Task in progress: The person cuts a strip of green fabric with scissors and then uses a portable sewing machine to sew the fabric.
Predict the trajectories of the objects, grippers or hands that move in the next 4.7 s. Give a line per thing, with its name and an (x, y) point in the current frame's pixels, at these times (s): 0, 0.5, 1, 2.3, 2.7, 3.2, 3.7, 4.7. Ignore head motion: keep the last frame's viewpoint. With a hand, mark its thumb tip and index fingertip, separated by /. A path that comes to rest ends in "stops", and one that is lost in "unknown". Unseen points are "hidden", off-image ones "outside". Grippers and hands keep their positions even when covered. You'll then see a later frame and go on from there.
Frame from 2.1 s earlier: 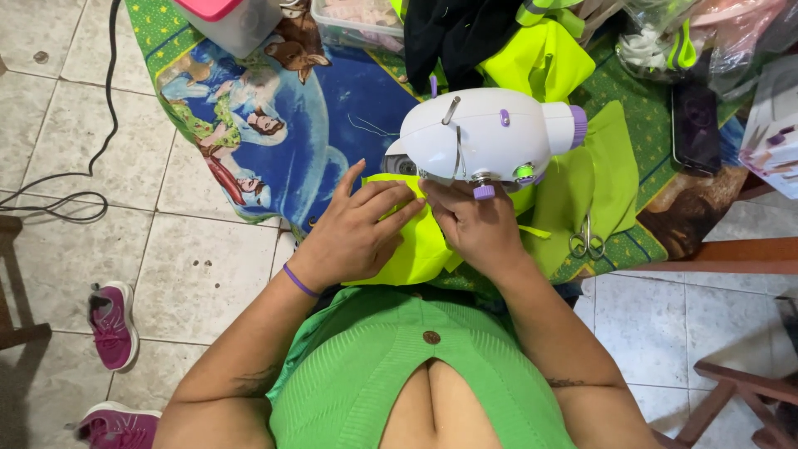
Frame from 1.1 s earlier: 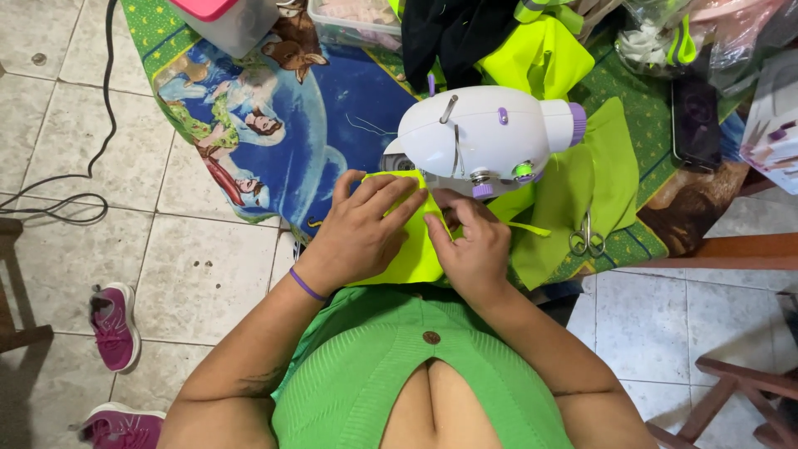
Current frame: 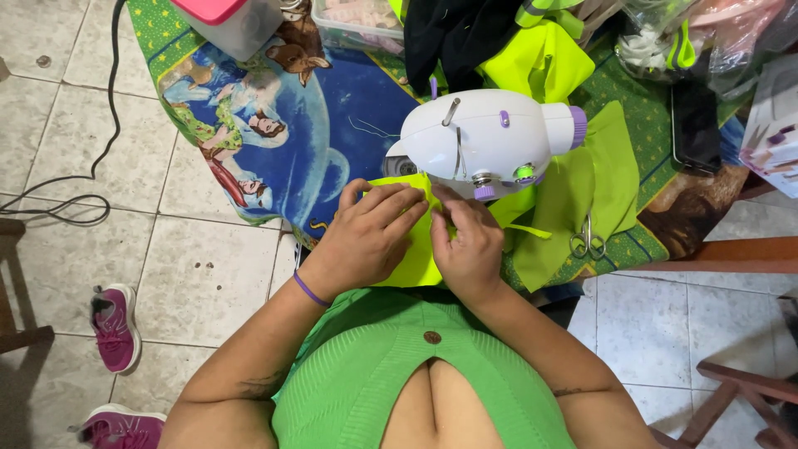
left hand: (407, 234)/(425, 203) (405, 235)/(425, 204) (407, 236)/(425, 204) (409, 233)/(423, 200) (405, 231)/(423, 200) (405, 228)/(424, 196) (409, 236)/(422, 199) (421, 119)/(394, 159)
right hand: (435, 207)/(436, 193) (434, 210)/(442, 207) (430, 216)/(445, 202) (430, 220)/(430, 196) (429, 221)/(426, 188) (426, 216)/(422, 183) (424, 226)/(423, 203) (420, 218)/(425, 187)

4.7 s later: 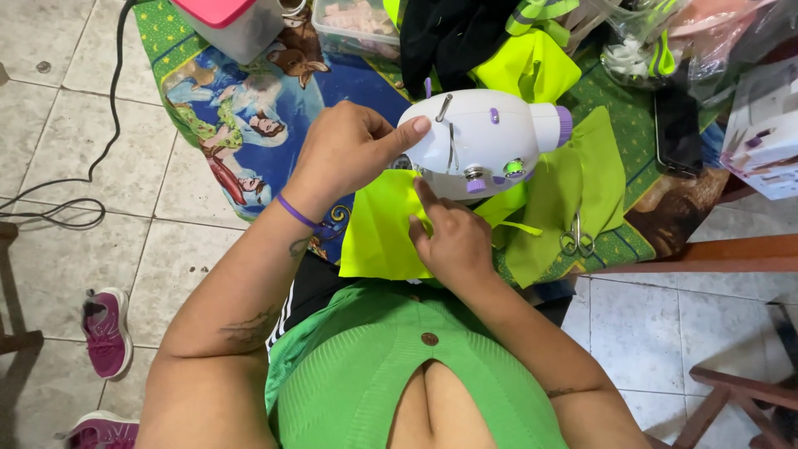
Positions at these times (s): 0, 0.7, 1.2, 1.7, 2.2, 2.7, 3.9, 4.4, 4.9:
neon yellow-green fabric piece: (389, 227) (388, 228) (388, 228) (393, 226) (395, 223) (396, 223) (401, 213) stops
left hand: (418, 115)/(391, 155) (427, 121)/(404, 153) (421, 121)/(405, 157) (443, 260)/(431, 189) (437, 261)/(427, 182) (437, 263)/(428, 182) (427, 256)/(427, 183) stops
right hand: (416, 214)/(421, 184) (416, 216)/(421, 187) (413, 219)/(420, 196) (414, 236)/(430, 228) (424, 235)/(420, 193) (422, 230)/(418, 196) (491, 205)/(497, 196) (425, 88)/(432, 91) (420, 90)/(445, 107)

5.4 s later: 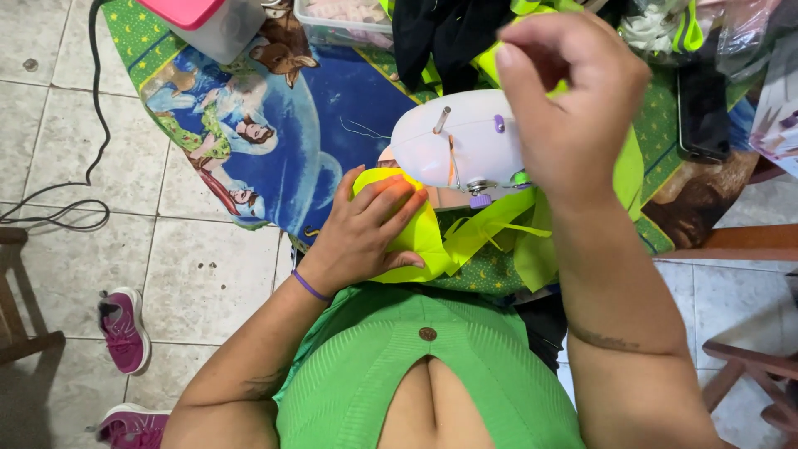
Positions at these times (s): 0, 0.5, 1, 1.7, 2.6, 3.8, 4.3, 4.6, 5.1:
left hand: (427, 267)/(423, 194) (431, 268)/(423, 194) (430, 266)/(422, 191) (431, 265)/(420, 192) (435, 259)/(422, 191) (429, 244)/(420, 195) (434, 255)/(424, 193) stops
right hand: (509, 44)/(502, 40) (422, 230)/(443, 224) (427, 229)/(439, 239) (425, 231)/(439, 241) (420, 235)/(436, 241) (391, 248)/(424, 183) (502, 219)/(514, 212) (513, 204)/(516, 197) (381, 91)/(392, 117)

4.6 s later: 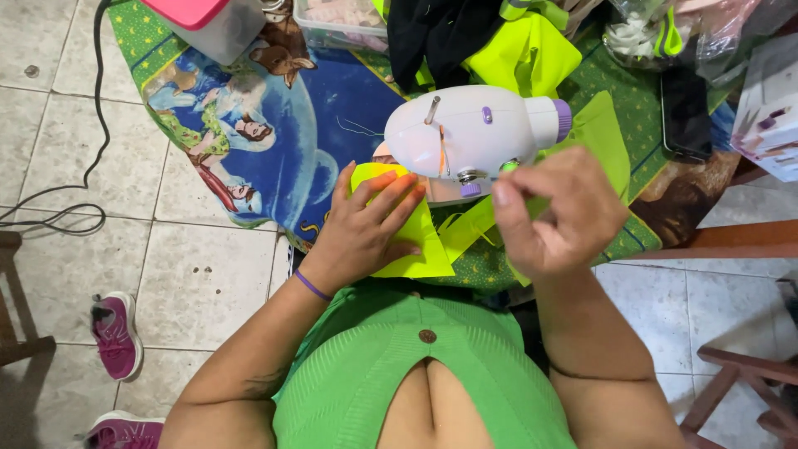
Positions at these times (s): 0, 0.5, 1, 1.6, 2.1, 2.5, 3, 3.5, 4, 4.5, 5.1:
left hand: (426, 248)/(424, 190) (424, 248)/(416, 192) (424, 253)/(417, 194) (427, 257)/(417, 198) (424, 247)/(413, 198) (414, 235)/(416, 197) (408, 234)/(413, 200) (407, 238)/(409, 201) (409, 239)/(408, 196) (404, 235)/(410, 190) (404, 237)/(414, 190)
right hand: (501, 187)/(504, 182) (376, 85)/(387, 113) (384, 103)/(401, 107) (471, 219)/(474, 216) (422, 217)/(436, 222) (411, 220)/(419, 222) (413, 222)/(421, 219) (417, 221)/(425, 221) (418, 222)/(425, 222) (418, 223)/(425, 221) (427, 225)/(441, 236)

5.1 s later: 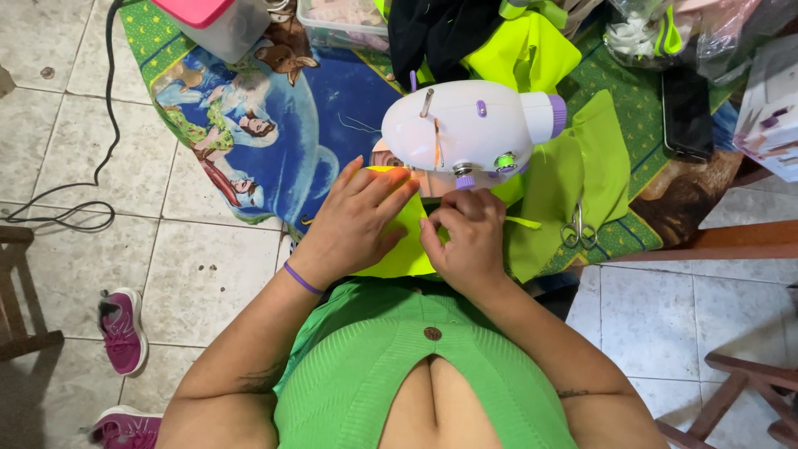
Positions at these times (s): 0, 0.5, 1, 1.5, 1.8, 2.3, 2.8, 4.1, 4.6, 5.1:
right hand: (426, 218)/(439, 230) (427, 222)/(437, 230) (432, 215)/(451, 217) (437, 205)/(452, 210) (402, 209)/(419, 184) (401, 218)/(399, 164) (392, 212)/(399, 165) (510, 54)/(508, 48) (402, 80)/(427, 96) (474, 15)/(466, 2)

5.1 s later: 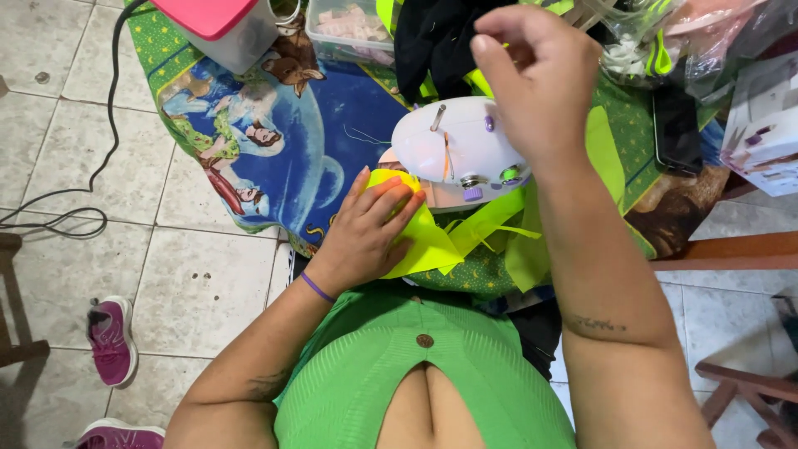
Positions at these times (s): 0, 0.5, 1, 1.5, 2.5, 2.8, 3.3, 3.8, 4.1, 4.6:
right hand: (484, 39)/(477, 28) (586, 158)/(603, 137) (530, 193)/(520, 134) (524, 183)/(518, 126) (524, 183)/(517, 127) (522, 183)/(518, 127) (524, 183)/(518, 125) (504, 78)/(477, 60) (388, 106)/(406, 129) (399, 113)/(405, 108)

